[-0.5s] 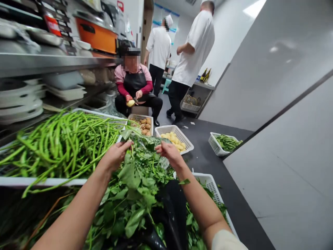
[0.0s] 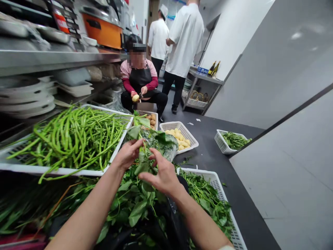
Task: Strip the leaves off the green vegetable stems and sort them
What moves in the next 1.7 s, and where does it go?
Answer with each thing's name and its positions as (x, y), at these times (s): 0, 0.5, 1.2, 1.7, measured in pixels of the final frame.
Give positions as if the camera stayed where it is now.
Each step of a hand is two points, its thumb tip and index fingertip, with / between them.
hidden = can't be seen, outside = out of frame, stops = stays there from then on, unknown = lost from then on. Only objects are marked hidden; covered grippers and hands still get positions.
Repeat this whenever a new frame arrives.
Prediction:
leafy green vegetable stem: (142, 154) (134, 168) (142, 166) (149, 161)
left hand: (146, 139)/(144, 141) (141, 141)/(139, 146) (142, 141)/(138, 146) (146, 144)/(142, 147)
right hand: (145, 169)/(149, 151) (151, 167)/(146, 169) (143, 161)/(137, 169) (170, 152)/(170, 160)

